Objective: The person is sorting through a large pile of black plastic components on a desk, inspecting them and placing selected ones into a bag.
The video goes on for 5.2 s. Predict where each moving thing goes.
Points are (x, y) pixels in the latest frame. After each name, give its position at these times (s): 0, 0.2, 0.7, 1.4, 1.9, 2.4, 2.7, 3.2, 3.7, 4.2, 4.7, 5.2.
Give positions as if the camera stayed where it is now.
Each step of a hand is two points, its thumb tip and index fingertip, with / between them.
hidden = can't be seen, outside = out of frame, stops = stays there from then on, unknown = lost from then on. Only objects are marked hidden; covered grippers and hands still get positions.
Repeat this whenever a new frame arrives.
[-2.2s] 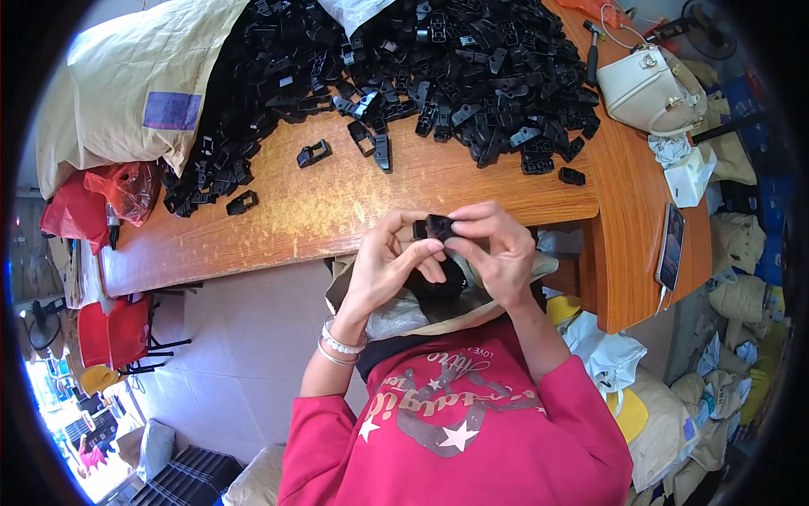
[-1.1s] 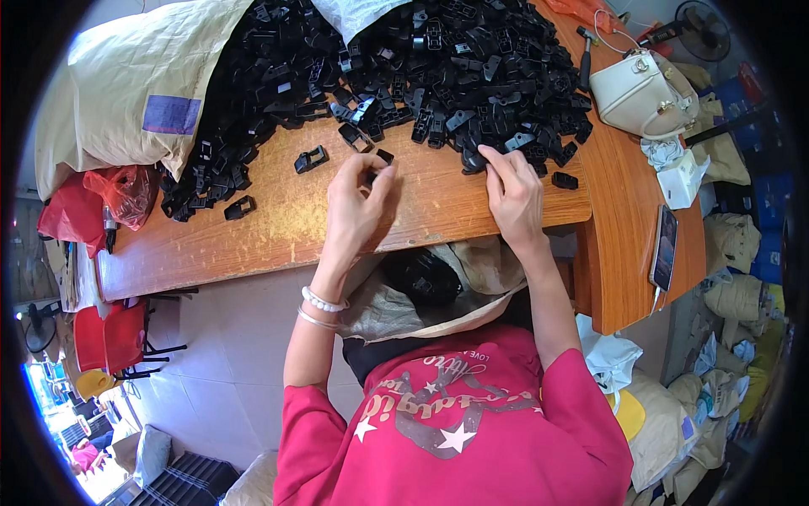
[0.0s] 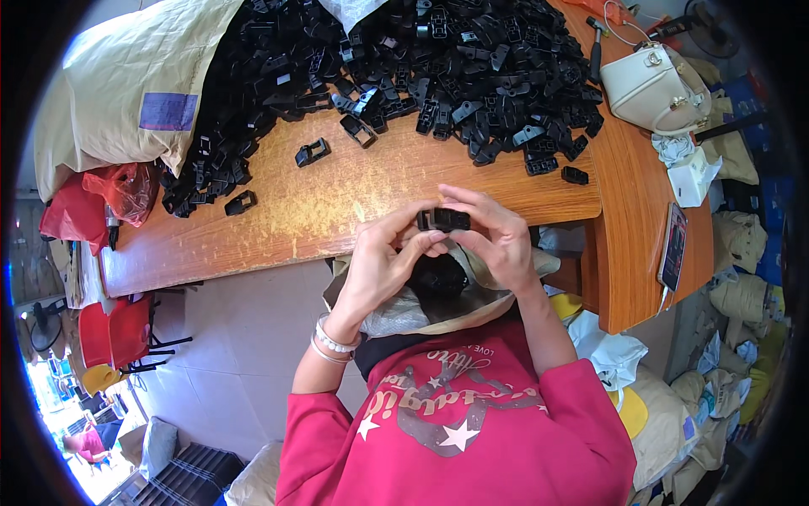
black plastic buckle frame: (312, 152) (312, 152) (315, 152) (414, 209) (414, 216) hidden hidden hidden hidden hidden hidden hidden
black plastic buckle lever: (487, 153) (487, 153) (487, 153) (465, 184) (430, 209) hidden hidden hidden hidden hidden hidden hidden
black plastic buckle frame: (358, 130) (358, 130) (358, 130) (358, 130) (358, 130) (345, 134) (348, 155) (433, 203) (436, 216) (431, 224) hidden hidden
black plastic buckle lever: (575, 175) (575, 175) (575, 175) (575, 175) (575, 175) (575, 175) (579, 181) (485, 205) (458, 218) (450, 220) hidden hidden
left hand: (438, 235)/(434, 207) (430, 238)/(430, 205) (317, 162)/(308, 140) (421, 218)/(418, 205) (423, 229)/(426, 195) (361, 143)/(344, 141) (353, 160)/(338, 147) (427, 220)/(425, 189) (443, 222)/(443, 214) (437, 238)/(440, 207) (346, 75)/(338, 53) (341, 71)/(330, 59)
right hand: (453, 236)/(446, 207) (442, 238)/(439, 207) (480, 188)/(474, 178) (462, 199)/(471, 184) (437, 219)/(437, 194) (520, 203)/(517, 193) (581, 190)/(586, 175) (480, 221)/(483, 195) (464, 234)/(463, 215) (449, 229)/(447, 200) (463, 160)/(461, 149) (439, 146)/(447, 138)

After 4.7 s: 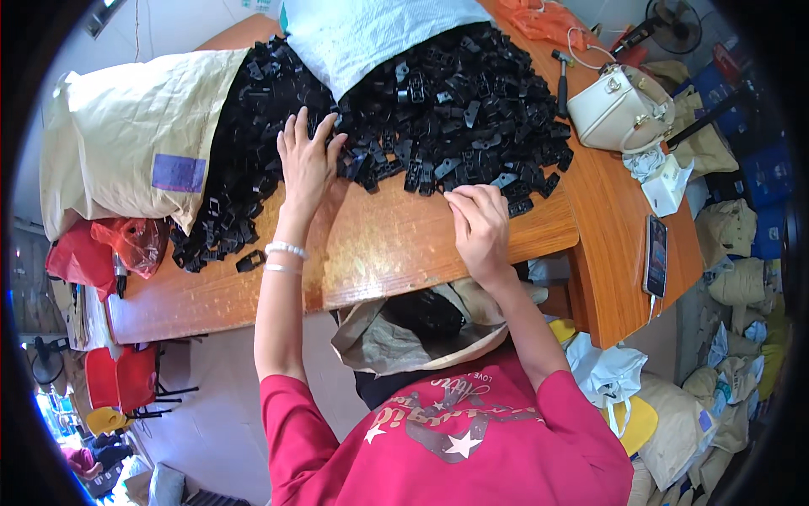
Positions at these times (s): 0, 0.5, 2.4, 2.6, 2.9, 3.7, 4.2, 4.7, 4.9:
left hand: (341, 136)/(332, 114) (335, 130)/(325, 119) (327, 164)/(324, 156) (335, 164)/(330, 156) (315, 175)/(311, 168) (466, 248)/(472, 200) (367, 195)/(347, 161) (255, 197)/(236, 199) (293, 203)/(270, 193)
right hand: (450, 209)/(448, 199) (428, 198)/(435, 189) (597, 338)/(589, 336) (607, 296)/(603, 298) (607, 316)/(602, 316) (530, 169)/(549, 147) (519, 175)/(538, 149) (355, 292)/(333, 259) (320, 300)/(284, 266)

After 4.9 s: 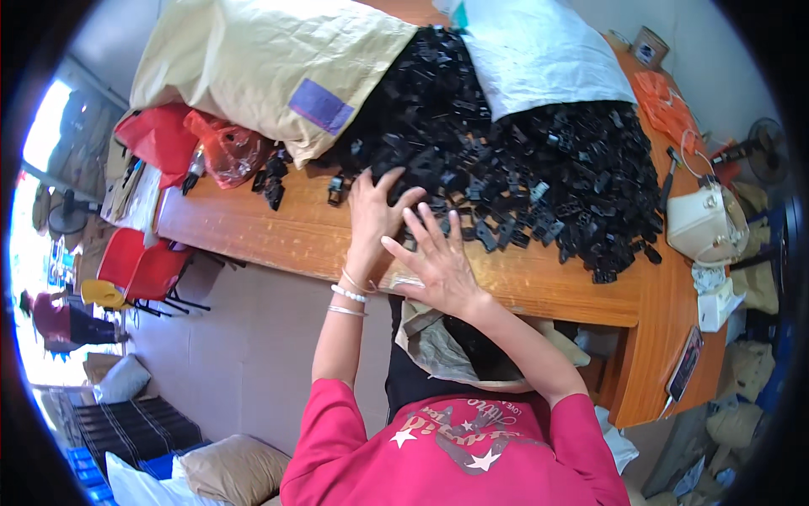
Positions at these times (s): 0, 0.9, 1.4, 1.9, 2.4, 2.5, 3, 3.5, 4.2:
black plastic buckle frame: hidden hidden hidden (376, 271) (377, 261) (421, 271) (475, 305) (486, 314) hidden
black plastic buckle lever: hidden hidden hidden hidden (511, 254) (513, 254) (492, 302) (501, 309) hidden
left hand: (412, 189)/(391, 170) (320, 173)/(293, 155) (393, 193)/(368, 175) (379, 276)/(370, 267) (376, 282)/(379, 273) (411, 294)/(412, 278) (482, 320)/(483, 299) (490, 324)/(497, 302) (432, 280)/(441, 270)
right hand: (400, 287)/(386, 243) (379, 280)/(369, 237) (392, 282)/(388, 241) (452, 286)/(454, 263) (518, 268)/(513, 251) (521, 268)/(515, 249) (504, 313)/(508, 303) (507, 321)/(508, 304) (515, 262)/(512, 251)

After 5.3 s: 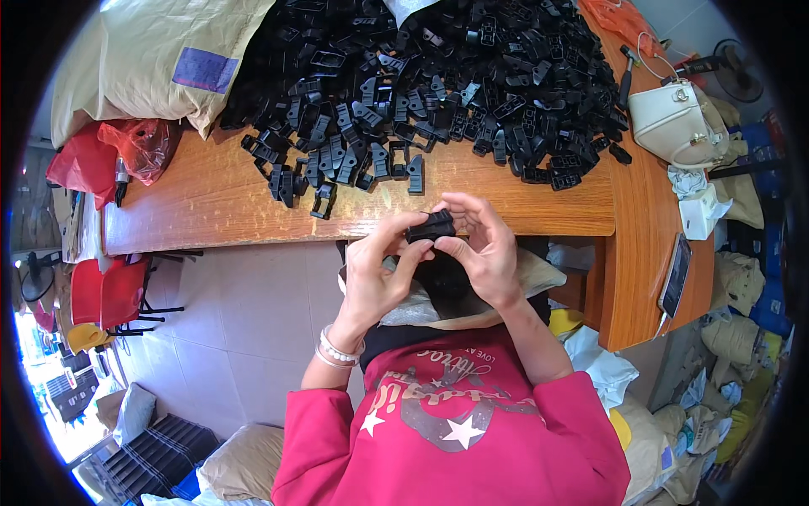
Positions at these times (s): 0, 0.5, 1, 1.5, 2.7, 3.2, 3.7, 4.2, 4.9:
black plastic buckle frame: (415, 175) (415, 175) (419, 184) (413, 199) (438, 233) hidden hidden hidden hidden
black plastic buckle frame: hidden hidden hidden hidden hidden (394, 158) (400, 169) (428, 200) hidden
black plastic buckle lever: hidden hidden hidden hidden hidden (484, 148) (477, 167) (451, 199) hidden
left hand: (424, 245)/(422, 216) (419, 202)/(407, 192) (429, 194)/(410, 201) (418, 209)/(409, 186) (436, 248)/(438, 215) (399, 167)/(379, 170) (394, 175)/(400, 161) (436, 215)/(442, 190) (408, 170)/(391, 156)
right hand: (435, 242)/(444, 198) (461, 243)/(462, 230) (469, 143)/(486, 118) (477, 156)/(489, 129) (455, 242)/(453, 221) (476, 164)/(489, 153) (477, 183)/(484, 163) (455, 214)/(451, 198) (497, 180)/(503, 173)

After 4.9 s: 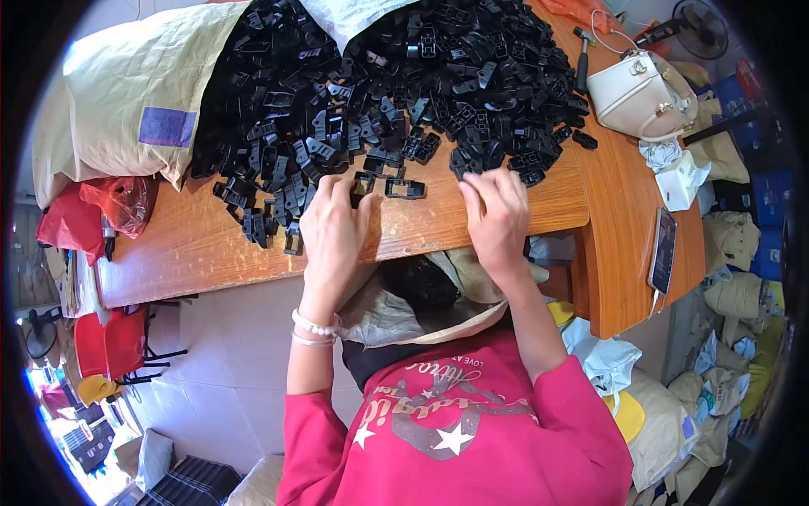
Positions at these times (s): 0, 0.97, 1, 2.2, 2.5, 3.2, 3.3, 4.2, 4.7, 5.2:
black plastic buckle frame: (362, 190) (408, 238) (407, 245) hidden hidden hidden hidden hidden hidden hidden
black plastic buckle lever: (461, 166) (423, 222) (419, 221) hidden hidden hidden hidden hidden hidden hidden
black plastic buckle frame: (404, 188) (404, 188) (404, 188) (404, 188) (410, 189) (423, 220) (419, 231) hidden hidden hidden
black plastic buckle lever: hidden (505, 180) (505, 180) (505, 180) (498, 181) (440, 222) (435, 224) hidden hidden hidden
black plastic buckle frame: hidden hidden hidden (391, 167) (391, 167) (391, 167) (391, 167) (392, 176) (385, 203) (405, 228)
black plastic buckle lever: hidden hidden hidden hidden hidden (473, 166) (473, 166) (473, 166) (451, 185) (442, 207)
left hand: (372, 196)/(355, 185) (409, 232)/(404, 212) (404, 234)/(401, 215) (372, 246)/(370, 236) (396, 203)/(399, 177) (429, 237)/(420, 208) (431, 244)/(422, 219) (380, 192)/(383, 175) (390, 219)/(383, 212) (408, 244)/(403, 219)
right hand: (460, 191)/(464, 183) (425, 238)/(444, 224) (420, 238)/(438, 226) (414, 266)/(408, 252) (502, 196)/(497, 184) (448, 229)/(446, 207) (448, 232)/(444, 212) (467, 205)/(466, 194) (459, 198)/(457, 181) (448, 220)/(447, 199)

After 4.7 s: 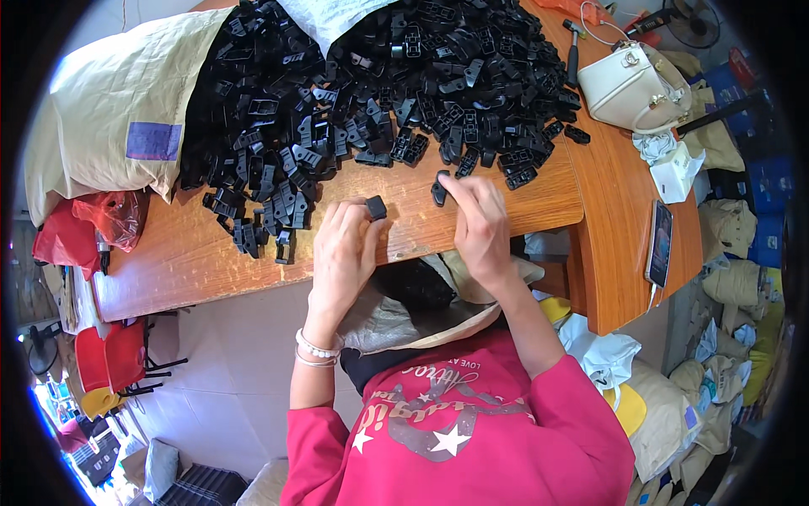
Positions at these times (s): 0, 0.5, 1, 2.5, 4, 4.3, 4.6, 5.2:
black plastic buckle frame: (373, 209) (394, 234) (400, 241) hidden hidden hidden hidden hidden
black plastic buckle lever: (441, 187) (432, 211) (420, 239) hidden hidden hidden hidden hidden
black plastic buckle frame: (373, 158) (373, 158) (373, 158) (364, 130) (373, 245) hidden hidden hidden
black plastic buckle lever: hidden (466, 163) (466, 163) (452, 203) (396, 234) hidden hidden hidden
black plastic buckle frame: (284, 248) (284, 248) (284, 248) (284, 248) (284, 248) (288, 239) (305, 248) (353, 253)
black plastic buckle lever: hidden hidden hidden hidden (356, 179) (356, 179) (353, 177) (364, 246)
left hand: (380, 224)/(372, 217) (399, 248)/(393, 224) (411, 257)/(406, 228) (385, 158)/(373, 155) (389, 254)/(382, 231) (329, 251)/(299, 242) (311, 251)/(295, 243) (366, 264)/(356, 235)
right hand: (450, 199)/(447, 182) (439, 223)/(437, 202) (427, 240)/(426, 230) (454, 212)/(460, 198) (400, 248)/(399, 213) (388, 251)/(387, 236) (360, 180)/(363, 164) (377, 251)/(374, 225)

